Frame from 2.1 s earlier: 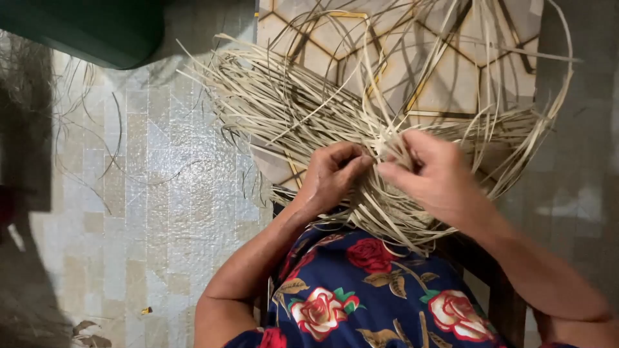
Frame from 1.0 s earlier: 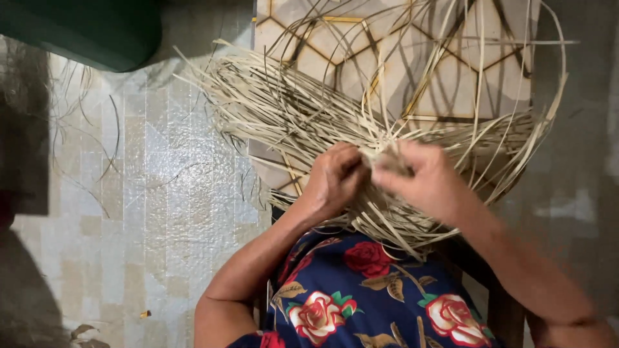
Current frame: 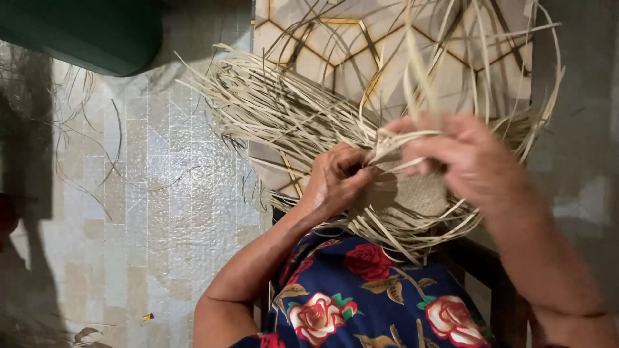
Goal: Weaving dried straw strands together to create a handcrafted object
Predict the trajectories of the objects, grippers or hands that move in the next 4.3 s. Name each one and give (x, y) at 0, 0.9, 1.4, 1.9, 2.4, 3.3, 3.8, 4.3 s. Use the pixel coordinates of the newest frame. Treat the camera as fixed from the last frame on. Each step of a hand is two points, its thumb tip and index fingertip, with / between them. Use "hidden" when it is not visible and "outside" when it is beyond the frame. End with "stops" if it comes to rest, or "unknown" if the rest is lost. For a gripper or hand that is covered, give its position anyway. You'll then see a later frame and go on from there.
left hand: (373, 168)/(375, 168) (316, 82)/(325, 79) (368, 177)/(358, 168) (383, 167)/(373, 173) (365, 165)/(360, 166) (372, 161)/(361, 170) (372, 152)/(363, 175) (343, 192)/(356, 168)
right hand: (411, 140)/(391, 138) (395, 205)/(392, 209) (394, 199)/(398, 213) (386, 178)/(377, 170) (358, 161)/(358, 156) (380, 154)/(381, 154) (343, 191)/(351, 195) (406, 173)/(391, 159)

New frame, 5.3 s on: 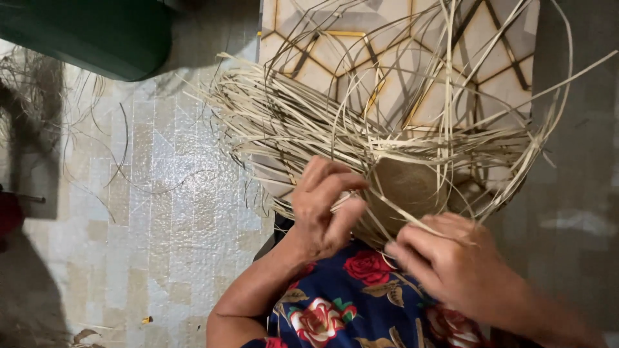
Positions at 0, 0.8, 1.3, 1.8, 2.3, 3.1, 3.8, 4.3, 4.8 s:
partly woven straw piece with loose strands: (395, 162) (389, 159) (383, 158) (385, 160) (373, 163) (369, 172) (373, 165) (376, 168) (379, 169)
left hand: (360, 200)/(365, 189) (332, 211)/(351, 219) (281, 238)/(300, 250) (2, 203)/outside (354, 168)/(341, 163) (349, 176)/(348, 180) (356, 172)/(356, 177) (357, 179)/(360, 179) (362, 178)/(365, 175)
right hand: (386, 246)/(410, 253) (358, 194)/(360, 183) (345, 186)/(353, 180) (353, 193)/(351, 175) (380, 158)/(364, 156) (340, 160)/(338, 156) (355, 207)/(363, 215) (365, 200)/(366, 199) (370, 199)/(372, 200)

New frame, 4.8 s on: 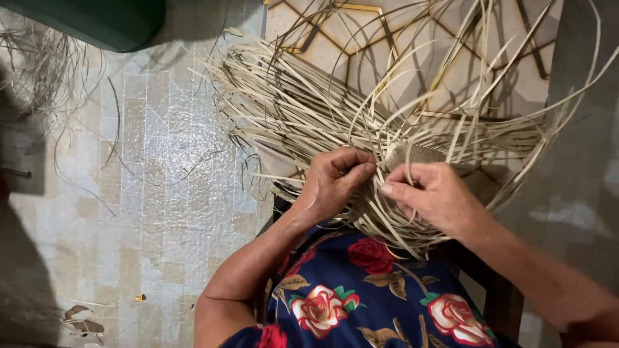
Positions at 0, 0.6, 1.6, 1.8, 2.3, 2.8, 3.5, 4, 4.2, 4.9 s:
partly woven straw piece with loose strands: (395, 157) (399, 157) (395, 157) (398, 155) (398, 157) (402, 164) (408, 162) (406, 164) (405, 163) (397, 159)
left hand: (376, 166)/(379, 163) (383, 167)/(387, 162) (375, 167)/(378, 166) (379, 160)/(378, 164) (384, 163)/(382, 162) (385, 167)/(384, 167) (388, 166)/(383, 171) (362, 117)/(362, 115) (298, 45)/(270, 29) (386, 167)/(373, 160)
right hand: (382, 189)/(383, 190) (387, 187)/(387, 192) (380, 172)/(383, 160) (379, 193)/(387, 190) (398, 184)/(396, 180) (400, 156)/(395, 149) (510, 210)/(537, 176) (401, 213)/(404, 213) (397, 218)/(402, 224) (399, 181)/(391, 174)

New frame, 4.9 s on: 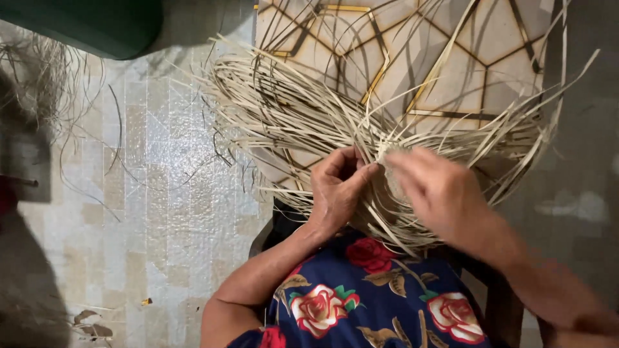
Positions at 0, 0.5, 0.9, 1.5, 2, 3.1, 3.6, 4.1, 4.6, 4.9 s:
partly woven straw piece with loose strands: (390, 159) (391, 163) (405, 164) (398, 161) (397, 165) (385, 175) (385, 169) (393, 164) (390, 167) (394, 172)
left hand: (379, 167)/(366, 161) (383, 163)/(374, 171) (377, 153)/(364, 177) (386, 168)/(369, 162) (376, 184)/(370, 178) (366, 180)/(366, 184) (371, 176)/(370, 178) (375, 171)/(372, 178) (376, 172)/(379, 166) (380, 175)/(377, 174)
right hand: (391, 181)/(384, 174) (376, 163)/(376, 160) (295, 262)/(279, 240) (378, 194)/(383, 204) (373, 192)/(382, 214) (357, 161)/(361, 162) (362, 166)/(365, 167) (389, 196)/(384, 203) (393, 185)/(381, 179) (400, 162)/(388, 154)

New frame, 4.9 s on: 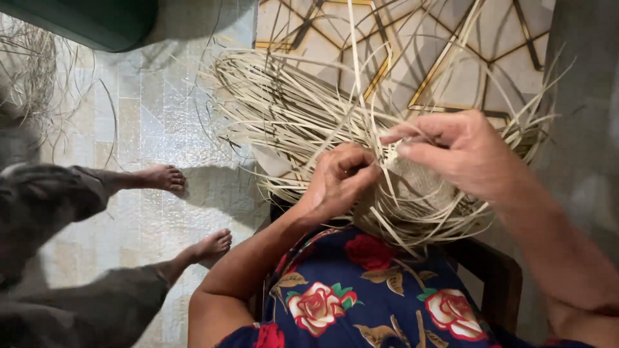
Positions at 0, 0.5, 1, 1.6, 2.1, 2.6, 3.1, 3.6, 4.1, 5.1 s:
left hand: (382, 169)/(379, 168) (380, 162)/(381, 162) (375, 162)/(373, 166) (390, 165)/(387, 167) (388, 165)/(382, 173) (387, 163)/(380, 169) (384, 160)/(380, 157) (385, 158)/(381, 161) (393, 151)/(386, 169) (384, 165)/(376, 165)
right hand: (404, 156)/(391, 147) (386, 155)/(386, 151) (377, 194)/(387, 194) (408, 180)/(401, 181) (443, 92)/(533, 10) (399, 156)/(398, 150) (392, 138)/(384, 139) (387, 158)/(385, 153) (368, 174)/(367, 183) (390, 202)/(392, 204)

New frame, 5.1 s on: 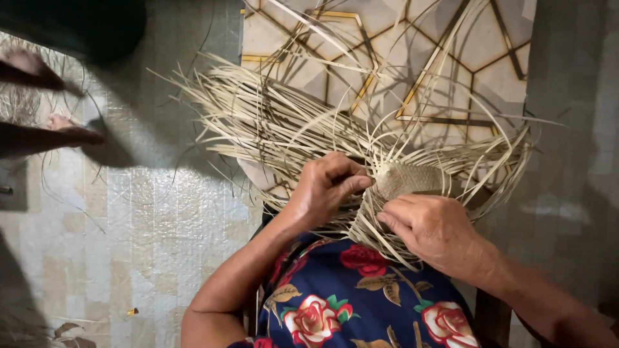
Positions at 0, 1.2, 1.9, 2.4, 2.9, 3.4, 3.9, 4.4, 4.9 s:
partly woven straw piece with loose strands: (392, 172) (384, 175) (396, 181) (396, 184) (395, 181) (403, 182) (397, 183) (408, 176) (340, 140)
left hand: (374, 179)/(366, 179) (373, 179)/(377, 179) (386, 189)/(387, 187) (387, 189)/(380, 195) (383, 182)/(384, 185) (385, 180)/(377, 191) (360, 143)/(371, 149) (361, 165)/(354, 166) (298, 107)/(287, 115)
right hand: (381, 215)/(383, 215) (367, 204)/(372, 201) (387, 209)/(386, 209) (412, 181)/(390, 173) (391, 191)/(392, 193) (521, 263)/(520, 248) (401, 233)/(395, 244) (384, 233)/(404, 210) (371, 265)/(376, 240)

